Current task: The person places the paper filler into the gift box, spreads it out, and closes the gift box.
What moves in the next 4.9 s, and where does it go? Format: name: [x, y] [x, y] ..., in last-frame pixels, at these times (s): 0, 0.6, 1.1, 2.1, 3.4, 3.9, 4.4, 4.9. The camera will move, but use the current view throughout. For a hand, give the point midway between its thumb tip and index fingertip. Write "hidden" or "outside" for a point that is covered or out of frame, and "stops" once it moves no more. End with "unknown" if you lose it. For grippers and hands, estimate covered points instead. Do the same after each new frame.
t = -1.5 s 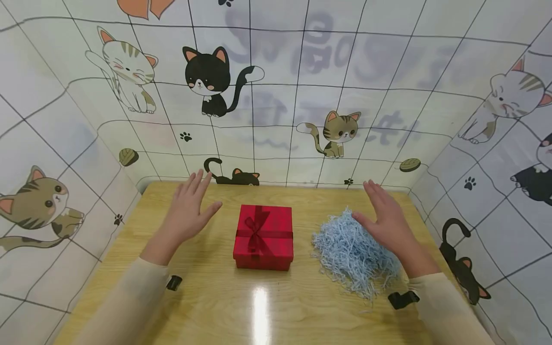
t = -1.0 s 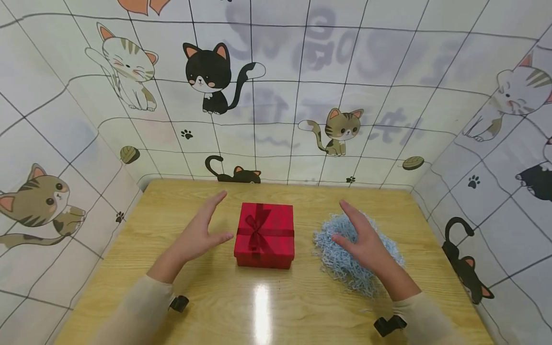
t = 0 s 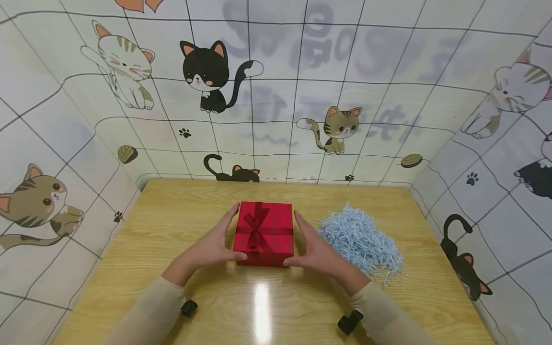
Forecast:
red gift box lid with ribbon bow: [264, 229] [264, 229] [264, 228] [265, 225] [269, 211] [274, 209] [277, 207] [280, 208]
left hand: [247, 228] [249, 230] [249, 231] [249, 227] [250, 211] [249, 213] [252, 208] [254, 209]

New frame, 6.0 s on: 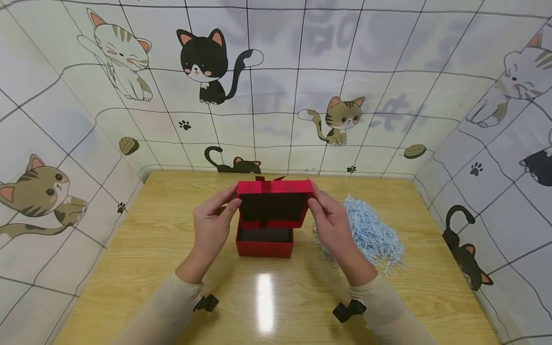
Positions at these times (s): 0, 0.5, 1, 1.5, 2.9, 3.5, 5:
red gift box lid with ribbon bow: [274, 203] [261, 211] [259, 210] [261, 210] [185, 205] [184, 217] [193, 223]
left hand: [244, 195] [231, 199] [237, 213] [240, 215] [161, 215] [166, 223] [173, 229]
right hand: [313, 192] [299, 185] [290, 195] [287, 207] [210, 212] [206, 225] [212, 229]

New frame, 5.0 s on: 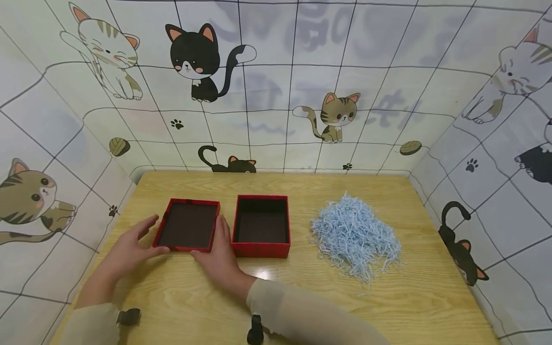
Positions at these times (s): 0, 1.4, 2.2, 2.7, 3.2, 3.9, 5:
left hand: [167, 231] [244, 223] [250, 220] stops
right hand: [207, 231] [292, 219] [359, 216] [368, 214] [371, 214] [364, 221] [373, 208]

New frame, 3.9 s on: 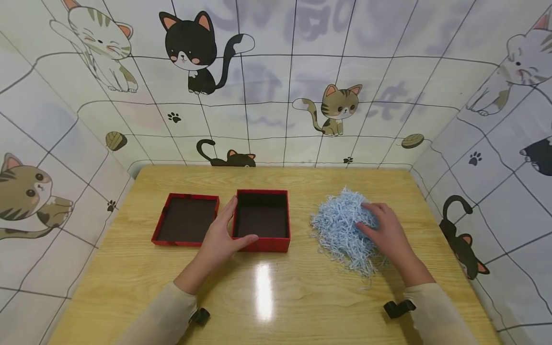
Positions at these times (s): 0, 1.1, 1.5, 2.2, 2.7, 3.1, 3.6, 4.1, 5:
light blue shredded paper filler: [349, 230] [353, 221] [343, 228] [351, 225] [359, 213] [366, 203] [365, 199] [351, 229] [360, 201]
right hand: [365, 215] [374, 203] [347, 216] [370, 207] [383, 197] [393, 187] [392, 185] [369, 216] [390, 184]

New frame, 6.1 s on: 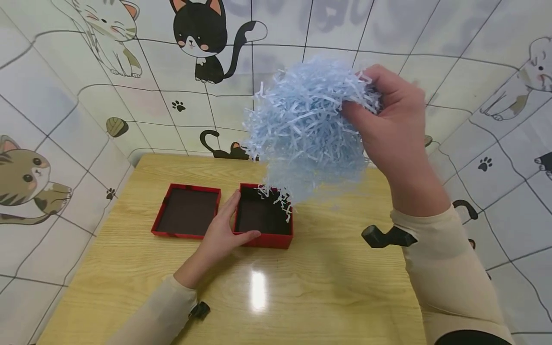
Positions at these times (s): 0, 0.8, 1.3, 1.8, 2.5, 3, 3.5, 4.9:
light blue shredded paper filler: [310, 129] [269, 180] [269, 203] [264, 206] [263, 206] [273, 206] [273, 206] [263, 206]
right hand: [344, 96] [291, 158] [285, 191] [267, 209] [264, 209] [295, 200] [305, 208] [269, 199]

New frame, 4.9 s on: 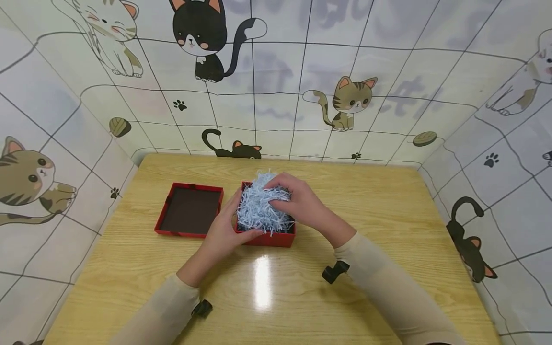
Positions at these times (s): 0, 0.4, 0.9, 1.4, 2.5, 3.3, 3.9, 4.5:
right hand: [270, 197] [261, 206] [266, 207] [287, 188] [268, 204] [257, 214] [287, 198] [297, 217]

